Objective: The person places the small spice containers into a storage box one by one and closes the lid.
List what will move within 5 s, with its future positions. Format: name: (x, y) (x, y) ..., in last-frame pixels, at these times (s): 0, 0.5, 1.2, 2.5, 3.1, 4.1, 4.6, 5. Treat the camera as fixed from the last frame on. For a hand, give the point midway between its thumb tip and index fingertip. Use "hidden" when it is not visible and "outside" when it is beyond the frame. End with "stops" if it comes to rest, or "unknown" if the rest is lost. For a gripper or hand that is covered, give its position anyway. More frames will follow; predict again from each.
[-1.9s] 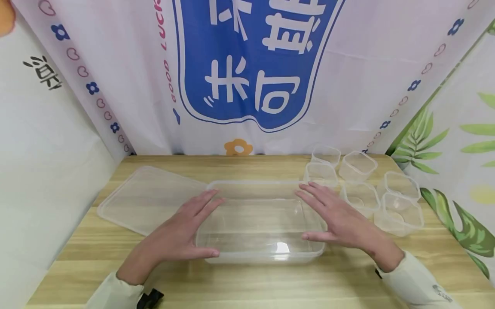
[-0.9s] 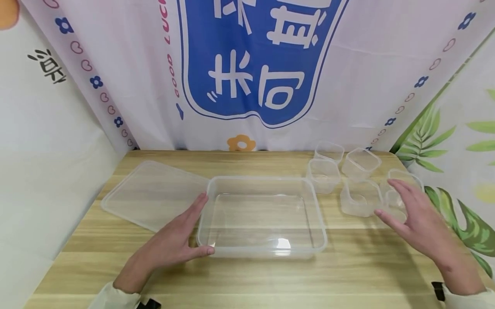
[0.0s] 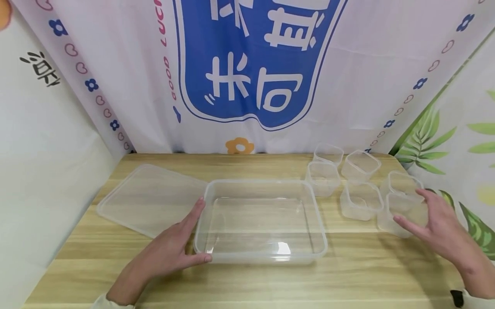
small clear square plastic container: (401, 213) (400, 213) (402, 214) (401, 215) (405, 213) (391, 200) (359, 188) (330, 182)
right hand: (400, 201) (401, 205) (402, 209) (402, 211) (407, 208) (393, 194) (363, 184) (335, 178)

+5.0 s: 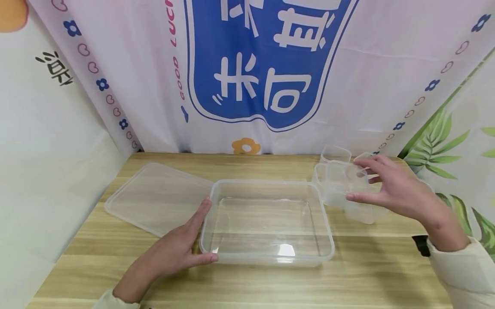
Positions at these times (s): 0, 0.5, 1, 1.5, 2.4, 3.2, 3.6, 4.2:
small clear square plastic container: (340, 184) (307, 187) (285, 192) (266, 198) (240, 201) (235, 202) stops
right hand: (343, 180) (307, 183) (280, 188) (261, 194) (237, 196) (231, 200) stops

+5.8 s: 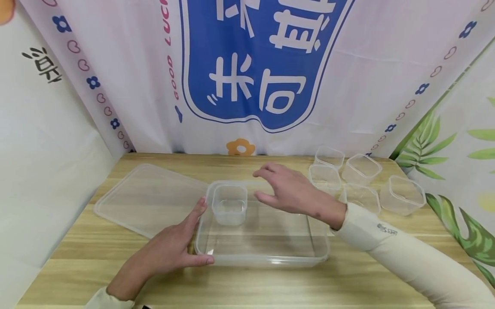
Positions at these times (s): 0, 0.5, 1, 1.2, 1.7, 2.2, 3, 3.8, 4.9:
right hand: (248, 184) (276, 181) (302, 183) (313, 183) (338, 188) (352, 192) (355, 197) stops

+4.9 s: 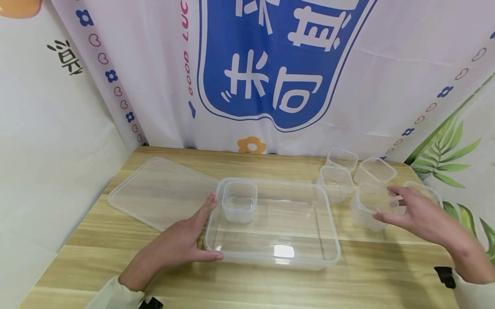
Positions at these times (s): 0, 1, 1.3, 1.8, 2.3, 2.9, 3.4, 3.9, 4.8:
small clear square plastic container: (375, 204) (341, 203) (322, 207) (287, 218) (265, 229) (254, 232) (244, 234) (239, 234) (236, 234)
right hand: (373, 200) (340, 198) (319, 201) (284, 213) (262, 224) (251, 229) (243, 229) stops

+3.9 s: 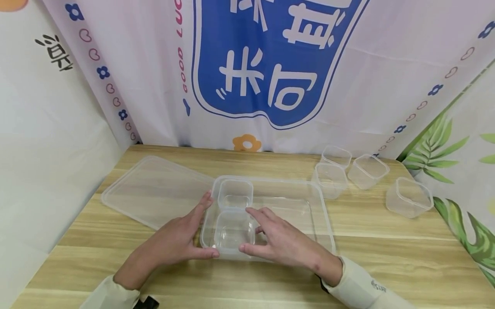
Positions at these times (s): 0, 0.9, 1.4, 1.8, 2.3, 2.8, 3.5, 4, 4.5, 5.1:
right hand: (236, 225) (237, 225) (262, 213) (297, 186) (320, 173) (325, 172) (326, 175) (325, 176) (328, 175) (330, 170)

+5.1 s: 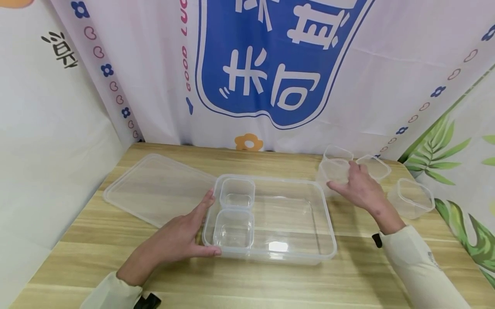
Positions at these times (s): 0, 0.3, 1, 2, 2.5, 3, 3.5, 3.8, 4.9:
small clear square plastic container: (333, 176) (334, 171) (329, 165) (297, 176) (282, 182) (277, 194) (274, 199) stops
right hand: (332, 170) (333, 165) (327, 160) (295, 171) (282, 178) (277, 190) (274, 197) (274, 199) (303, 158)

